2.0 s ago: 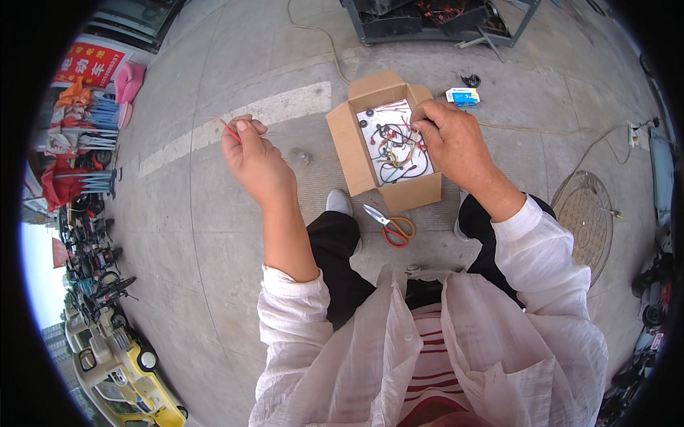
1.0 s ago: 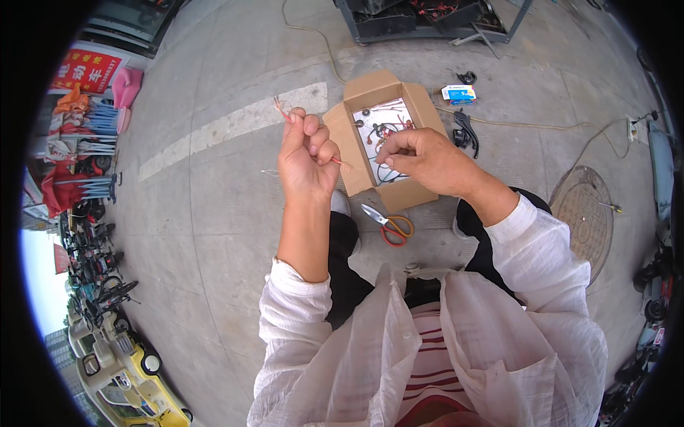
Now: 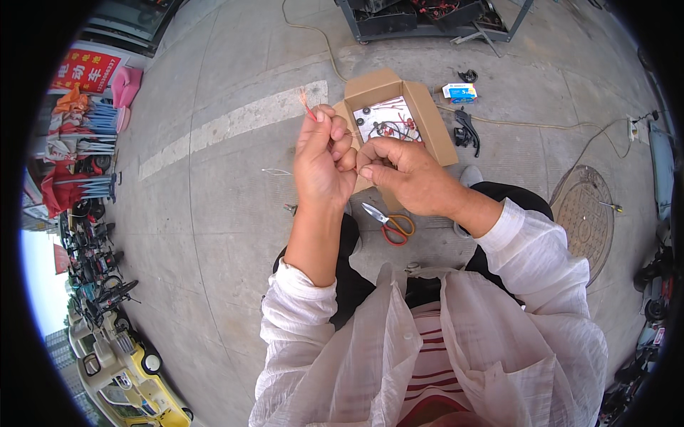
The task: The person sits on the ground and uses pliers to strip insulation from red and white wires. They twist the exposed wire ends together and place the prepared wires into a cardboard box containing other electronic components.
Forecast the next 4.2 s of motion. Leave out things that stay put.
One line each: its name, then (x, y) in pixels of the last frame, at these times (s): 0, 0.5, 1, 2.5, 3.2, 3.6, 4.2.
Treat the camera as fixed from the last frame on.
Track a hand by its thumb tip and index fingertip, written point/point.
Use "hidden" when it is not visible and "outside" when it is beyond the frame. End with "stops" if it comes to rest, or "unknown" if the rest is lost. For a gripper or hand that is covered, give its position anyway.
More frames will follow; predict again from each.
short red wire with exposed copper strands: (326, 137) (269, 122) (369, 139) (318, 141) (324, 142) (326, 149) (322, 147)
left hand: (317, 111)/(326, 114) (282, 112)/(292, 114) (382, 130)/(390, 137) (308, 113)/(314, 113) (314, 114)/(320, 112) (318, 120)/(324, 119) (312, 122)/(318, 122)
right hand: (366, 171)/(367, 172) (399, 159)/(397, 162) (396, 127)/(393, 129) (375, 164)/(379, 162) (380, 148)/(384, 151) (369, 161)/(372, 159) (367, 164)/(367, 157)

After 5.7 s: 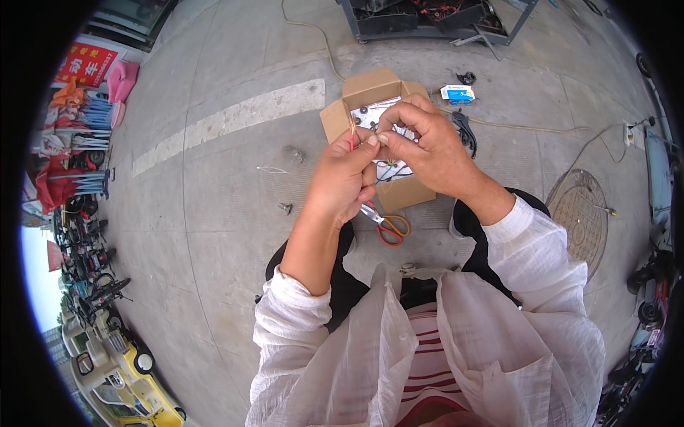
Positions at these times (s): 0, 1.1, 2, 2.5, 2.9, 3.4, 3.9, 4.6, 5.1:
short red wire with exposed copper strands: (353, 149) (349, 149) (338, 156) (334, 155) (341, 160) (305, 152) (324, 155) (308, 154) (317, 151)
left hand: (373, 136)/(379, 143) (369, 132)/(372, 140) (338, 120)/(350, 124) (338, 119)/(348, 123) (347, 125)/(355, 131) (294, 115)/(302, 115) (315, 116)/(325, 115) (298, 118)/(305, 117) (308, 113)/(316, 114)
right hand: (385, 139)/(387, 131) (384, 135)/(387, 128) (384, 144)/(380, 147) (377, 151)/(373, 106) (381, 154)/(385, 158) (387, 142)/(386, 132) (364, 152)/(360, 152) (412, 113)/(411, 107) (374, 177)/(375, 172)

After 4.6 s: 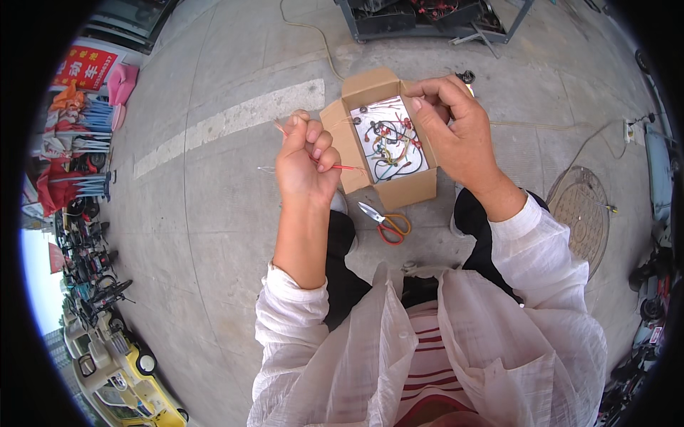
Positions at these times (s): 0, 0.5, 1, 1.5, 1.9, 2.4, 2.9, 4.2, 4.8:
short red wire with exposed copper strands: (308, 152) (316, 149) (325, 152) (324, 140) (374, 154) (374, 152) (365, 152) (351, 147) (357, 142)
left hand: (298, 116)/(305, 115) (307, 111)/(315, 112) (314, 118)/(322, 120) (338, 116)/(346, 123) (384, 144)/(381, 144) (386, 144)/(384, 143) (376, 146)/(371, 142) (364, 125)/(370, 133) (377, 133)/(376, 137)
right hand: (410, 110)/(409, 104) (373, 174)/(375, 169) (376, 167)/(382, 161) (388, 168)/(390, 164) (388, 125)/(381, 124) (389, 134)/(387, 126) (388, 138)/(382, 137) (385, 130)/(383, 128) (384, 122)/(383, 118)

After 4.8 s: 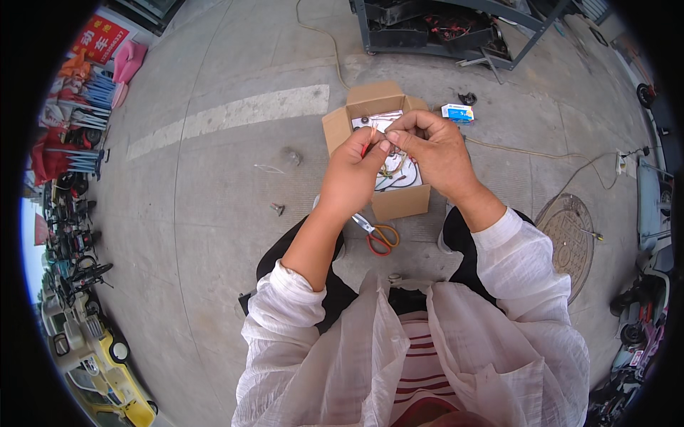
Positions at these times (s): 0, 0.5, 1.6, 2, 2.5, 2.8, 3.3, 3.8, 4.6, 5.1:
short red wire with exposed copper strands: (366, 149) (348, 158) (380, 148) (312, 143) (354, 152) (358, 152) (357, 153) (355, 149) (344, 143) (356, 149)
left hand: (385, 144)/(383, 148) (372, 152)/(370, 148) (382, 152)/(376, 146) (329, 129)/(332, 134) (374, 130)/(376, 139) (380, 136)/(379, 144) (380, 137)/(382, 146) (383, 141)/(386, 150) (364, 131)/(369, 140) (374, 130)/(375, 139)
right hand: (393, 133)/(393, 130) (399, 159)/(397, 148) (407, 129)/(410, 122) (457, 91)/(461, 87) (389, 137)/(394, 130) (389, 137)/(394, 129) (390, 139)/(396, 131) (394, 137)/(395, 127) (469, 79)/(473, 78) (384, 141)/(386, 137)

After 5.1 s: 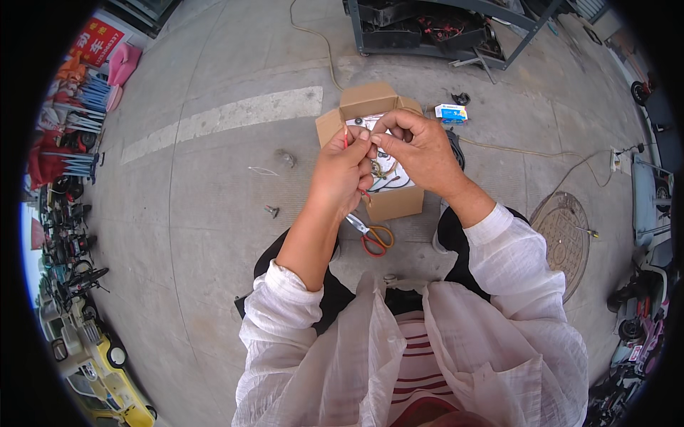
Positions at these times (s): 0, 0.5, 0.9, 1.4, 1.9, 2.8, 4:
short red wire with exposed copper strands: (348, 149) (364, 147) (362, 149) (375, 150) (381, 147) (352, 155) (353, 146)
left hand: (367, 130)/(368, 139) (376, 143)/(373, 145) (372, 137)/(366, 137) (383, 146)/(377, 147) (390, 143)/(384, 149) (367, 130)/(375, 140) (363, 136)/(359, 138)
right hand: (377, 140)/(379, 136) (388, 121)/(385, 122) (391, 133)/(387, 127) (396, 136)/(401, 128) (413, 107)/(419, 101) (383, 136)/(386, 128) (383, 156)/(375, 121)

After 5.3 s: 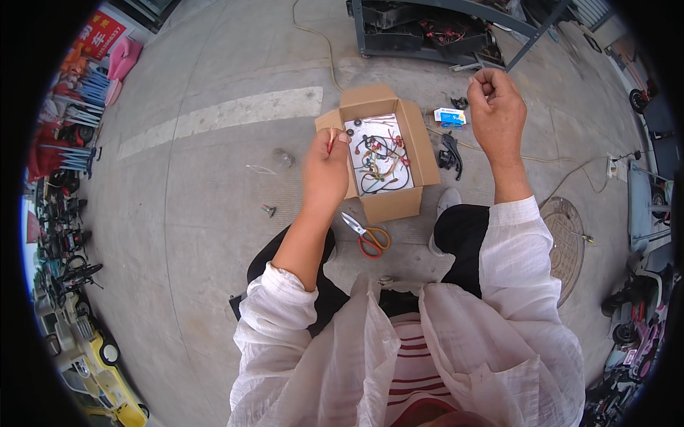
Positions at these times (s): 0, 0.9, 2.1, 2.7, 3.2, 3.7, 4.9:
short red wire with exposed copper strands: (330, 146) (356, 146) (371, 152) (373, 151) (323, 157) (351, 150) (372, 145)
left hand: (347, 138)/(346, 142) (375, 140)/(373, 147) (378, 148)/(369, 149) (380, 147)/(375, 150) (340, 150)/(345, 157) (367, 122)/(373, 133) (383, 143)/(376, 146)
right hand: (462, 90)/(467, 88) (391, 136)/(389, 123) (386, 148)/(389, 143) (386, 133)/(391, 129) (461, 79)/(464, 76) (388, 134)/(392, 128) (386, 144)/(384, 133)

